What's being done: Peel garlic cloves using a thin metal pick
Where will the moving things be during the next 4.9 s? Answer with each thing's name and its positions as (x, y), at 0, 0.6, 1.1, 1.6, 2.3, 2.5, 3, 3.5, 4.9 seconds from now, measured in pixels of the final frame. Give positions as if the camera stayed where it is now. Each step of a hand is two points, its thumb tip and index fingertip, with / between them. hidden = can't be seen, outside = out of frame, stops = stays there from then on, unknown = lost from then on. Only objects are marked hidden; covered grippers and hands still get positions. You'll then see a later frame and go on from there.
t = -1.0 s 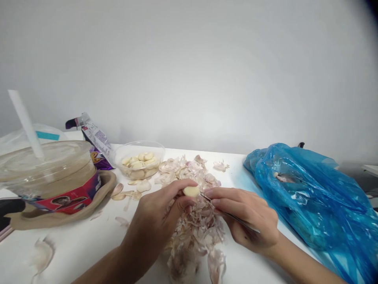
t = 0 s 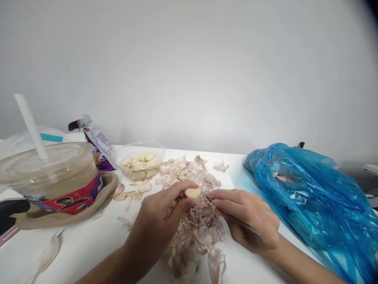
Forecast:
left hand: (188, 198)/(194, 190) (188, 198)/(196, 190) (189, 197)/(196, 189) (188, 197)/(196, 190) (188, 197)/(196, 186) (188, 195)/(196, 184) (187, 196)/(197, 184) (189, 191)/(194, 184) (191, 193)/(198, 180)

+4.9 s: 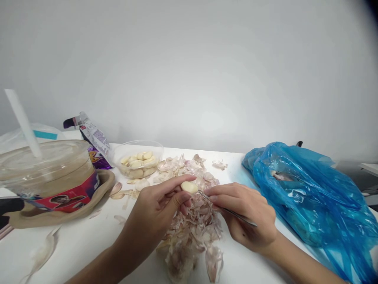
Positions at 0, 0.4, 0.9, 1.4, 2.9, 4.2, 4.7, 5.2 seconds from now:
left hand: (188, 191)/(195, 178) (186, 192)/(195, 184) (187, 189)/(194, 182) (188, 191)/(196, 183) (187, 195)/(195, 190) stops
right hand: (222, 212)/(211, 203) (227, 214)/(211, 208) (225, 216)/(210, 210) (224, 214)/(210, 207) (221, 211)/(211, 206) (226, 215)/(212, 212) stops

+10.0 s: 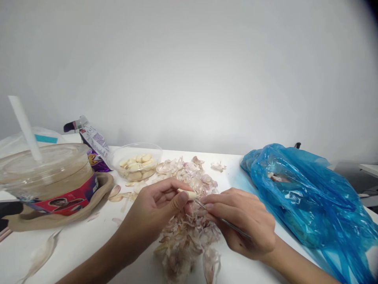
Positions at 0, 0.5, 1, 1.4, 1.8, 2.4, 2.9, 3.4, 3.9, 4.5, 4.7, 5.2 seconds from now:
thin metal pick: (223, 219) (223, 219) (218, 222) (217, 225) (216, 227) (215, 231) (213, 234) (210, 236) (210, 236) (209, 238) stops
left hand: (192, 194)/(192, 195) (192, 193)/(190, 195) (185, 189)/(184, 194) (185, 188)/(185, 193) (186, 190)/(186, 195) (188, 191)/(188, 197) (189, 194)/(190, 202) stops
right hand: (215, 220)/(206, 212) (213, 221)/(207, 212) (210, 223)/(202, 215) (208, 223)/(198, 218) (206, 225)/(196, 220) (204, 226)/(195, 220) (204, 228)/(193, 222) (201, 227)/(193, 226) (201, 227)/(193, 224) (201, 228)/(193, 225) (201, 230)/(194, 226) (198, 231)/(193, 228)

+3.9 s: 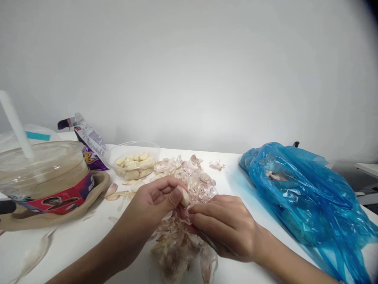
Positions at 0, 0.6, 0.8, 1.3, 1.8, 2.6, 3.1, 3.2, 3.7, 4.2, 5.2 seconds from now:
thin metal pick: (206, 235) (205, 237) (204, 237) (204, 239) (204, 239) (204, 242) (203, 243) (203, 243) (203, 243) (202, 242) (202, 247)
right hand: (198, 226)/(189, 223) (197, 227)/(189, 224) (198, 229)/(191, 225) (195, 230)/(189, 227) (197, 232)/(189, 229) (196, 234)/(191, 230) (195, 236)/(190, 232) (195, 235)/(189, 232) (195, 235)/(189, 232) (195, 235)/(189, 231) (193, 240)/(188, 236)

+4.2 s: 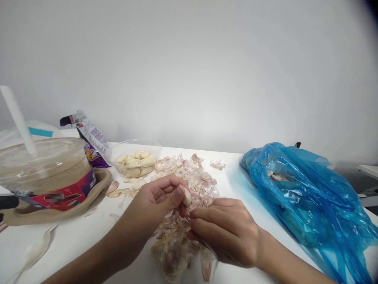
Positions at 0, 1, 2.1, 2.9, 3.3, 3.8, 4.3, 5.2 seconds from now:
thin metal pick: (203, 241) (203, 245) (209, 247) (204, 250) (205, 249) (204, 249) stops
right hand: (196, 233)/(190, 229) (194, 238)/(189, 234) (196, 240)/(192, 231) (194, 246)/(191, 237) (192, 244)/(193, 235) (192, 245)/(193, 235) (192, 247)/(188, 240) (191, 246)/(190, 237)

